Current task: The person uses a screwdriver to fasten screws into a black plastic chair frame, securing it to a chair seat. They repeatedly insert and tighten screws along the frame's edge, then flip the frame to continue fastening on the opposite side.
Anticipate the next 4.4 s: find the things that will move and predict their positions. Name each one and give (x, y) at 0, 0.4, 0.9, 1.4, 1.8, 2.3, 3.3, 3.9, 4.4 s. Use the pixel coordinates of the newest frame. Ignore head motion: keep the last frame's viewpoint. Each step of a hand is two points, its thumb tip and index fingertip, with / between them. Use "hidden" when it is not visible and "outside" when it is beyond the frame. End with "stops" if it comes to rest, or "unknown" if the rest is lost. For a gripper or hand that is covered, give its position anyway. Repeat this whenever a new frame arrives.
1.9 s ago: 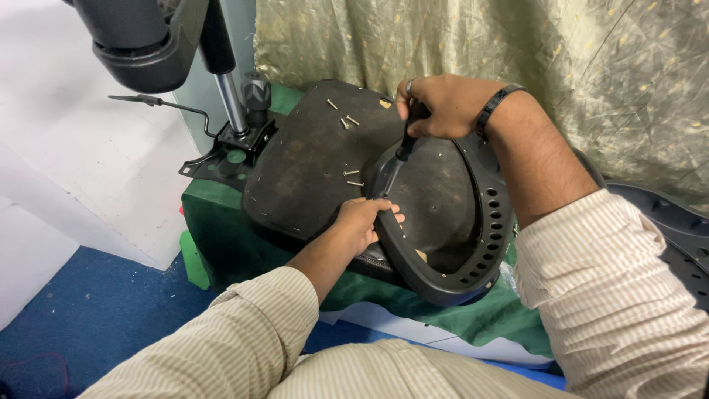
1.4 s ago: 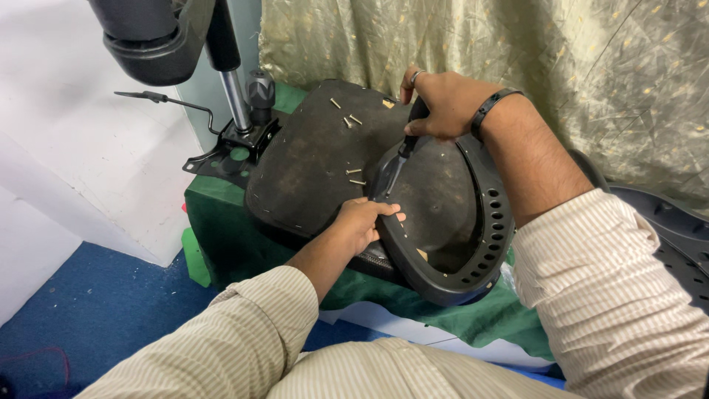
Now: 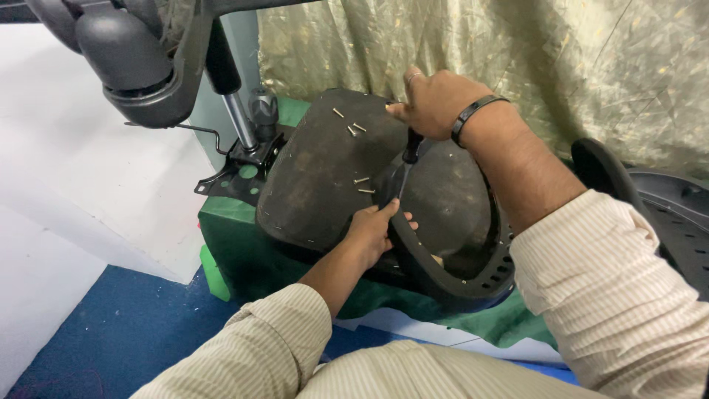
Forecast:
left hand: (395, 200)/(402, 210) (397, 205)/(402, 208) (398, 206)/(403, 211) (397, 207)/(400, 211) (396, 207)/(402, 212) (401, 211)/(405, 212) (400, 219)/(404, 209) stops
right hand: (394, 112)/(419, 87) (407, 139)/(395, 117) (413, 127)/(420, 112) (419, 134)/(415, 118) (422, 124)/(438, 116) (400, 127)/(425, 117) (426, 125)/(444, 122) (416, 123)/(439, 113) (417, 132)/(425, 117)

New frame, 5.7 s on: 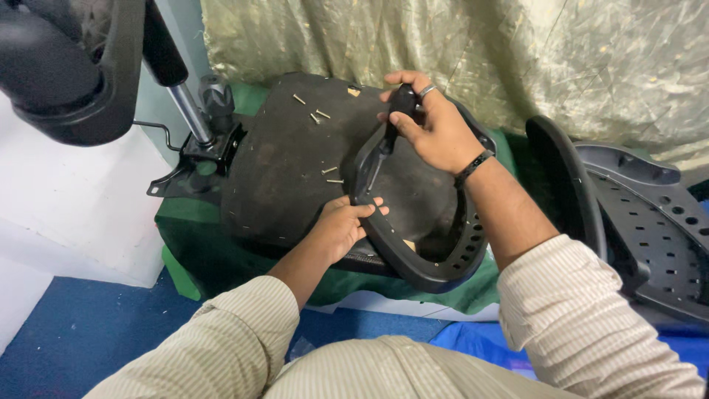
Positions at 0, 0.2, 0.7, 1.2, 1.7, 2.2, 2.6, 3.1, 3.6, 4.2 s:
black-handled screwdriver: (391, 134) (387, 137) (382, 137) (374, 146) (446, 137) (673, 152) outside outside outside outside
black plastic loop armrest: (424, 199) (422, 199) (422, 196) (420, 199) (421, 195) (448, 199) (536, 172) (666, 144) (679, 162) (642, 167)
black plastic loop armrest: (654, 231) (654, 231) (654, 231) (654, 231) (654, 231) (654, 231) outside outside outside outside
left hand: (372, 207)/(378, 199) (371, 207)/(377, 201) (371, 206)/(376, 200) (374, 209)/(379, 202) (373, 188)/(381, 196) (386, 186)/(395, 198) (442, 167)/(453, 179) (546, 142)/(552, 152) (571, 151)/(574, 159) (580, 153)/(541, 179)
right hand: (395, 123)/(391, 83) (381, 120)/(387, 84) (383, 125)/(383, 69) (366, 129)/(379, 81) (434, 128)/(460, 84) (667, 124)/(654, 137) (681, 220)/(708, 225) (698, 233)/outside outside outside

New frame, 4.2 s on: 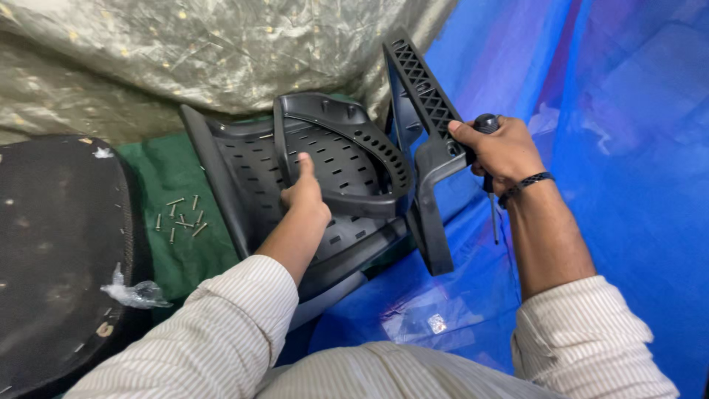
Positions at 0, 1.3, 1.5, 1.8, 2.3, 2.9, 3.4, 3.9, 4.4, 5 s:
black-handled screwdriver: (489, 175) (259, 221) (244, 227) (239, 231) (264, 243) (269, 263) (225, 244) (187, 172) (132, 196) (121, 203)
black plastic loop armrest: (341, 157) (375, 196) stops
black plastic loop armrest: (423, 150) (160, 182) (151, 199) (140, 195) (81, 181) (147, 200) (145, 201) (163, 207) (155, 210) (148, 209)
left hand: (303, 156)/(299, 187) (157, 174)/(163, 186) (148, 192)/(156, 202) (141, 201)/(147, 212) (56, 174)/(50, 181) (108, 194)/(117, 199) (147, 238)/(142, 240) (147, 258)/(135, 233) (161, 269)/(157, 248) (158, 269)/(145, 249)
right hand: (453, 124)/(462, 137) (203, 250)/(194, 210) (186, 257)/(173, 220) (183, 259)/(175, 225) (218, 259)/(198, 224) (215, 277)/(218, 256) (206, 253)/(205, 233) (172, 154)/(192, 110) (122, 177)/(133, 130) (111, 185)/(113, 139)

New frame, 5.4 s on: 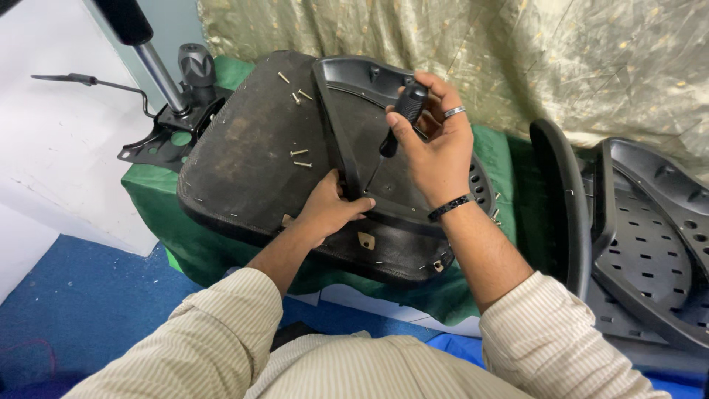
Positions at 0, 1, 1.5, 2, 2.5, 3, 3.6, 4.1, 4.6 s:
black-handled screwdriver: (394, 135) (368, 143) (367, 146) (369, 141) (368, 145) (368, 150) (373, 149) stops
left hand: (371, 201)/(358, 180) (372, 202)/(359, 181) (369, 201)/(357, 178) (359, 198)/(362, 191) (328, 143)/(361, 187) (343, 147)/(359, 185) stops
right hand: (391, 120)/(417, 78) (350, 126)/(358, 86) (358, 116)/(356, 89) (368, 105)/(365, 76) (367, 111)/(365, 83) (364, 117)/(359, 93) (373, 108)/(359, 99) (374, 104)/(359, 92) (382, 98)/(363, 89)

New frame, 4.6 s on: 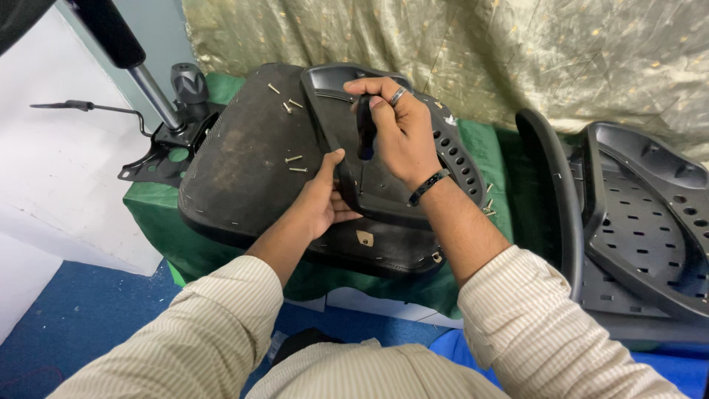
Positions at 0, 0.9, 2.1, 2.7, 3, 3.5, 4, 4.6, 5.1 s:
black-handled screwdriver: (366, 144) (368, 145) (374, 141) (383, 143) (383, 143) (377, 143) (380, 138) (380, 134) (413, 105)
right hand: (370, 97)/(350, 90) (367, 98)/(360, 90) (371, 99)/(370, 88) (399, 101)/(391, 88) (401, 104)/(388, 90) (379, 101)/(380, 86) (393, 99)/(387, 83) (392, 97)/(393, 70) (423, 73)/(434, 51)

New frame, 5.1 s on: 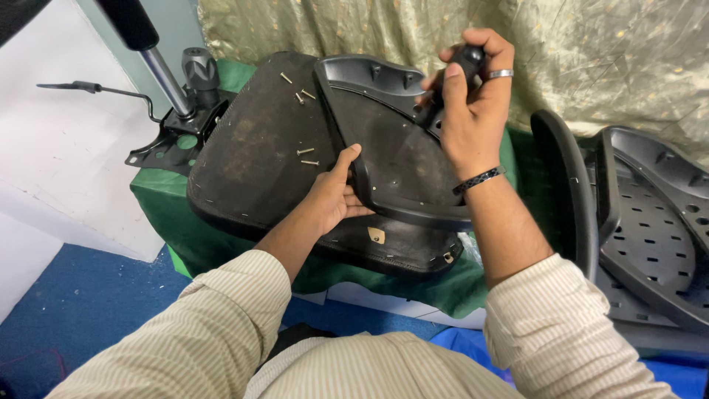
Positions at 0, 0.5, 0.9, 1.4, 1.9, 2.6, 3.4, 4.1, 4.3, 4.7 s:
black-handled screwdriver: (436, 100) (451, 195) (441, 195) (443, 190) (446, 162) (504, 222) (486, 148) (432, 135) (432, 133) (423, 132)
left hand: (355, 146)/(370, 177) (356, 146)/(374, 181) (358, 146)/(376, 181) (355, 146)/(374, 176) (355, 146)/(371, 177) (361, 191)/(356, 177) (383, 192)/(395, 202) stops
right hand: (449, 68)/(462, 46) (380, 186)/(388, 179) (379, 188)/(379, 180) (380, 177)/(385, 172) (386, 156)/(385, 148) (435, 230)/(437, 211) (462, 95)/(470, 104) (432, 102)/(452, 80) (435, 101)/(455, 79) (420, 103)/(433, 77)

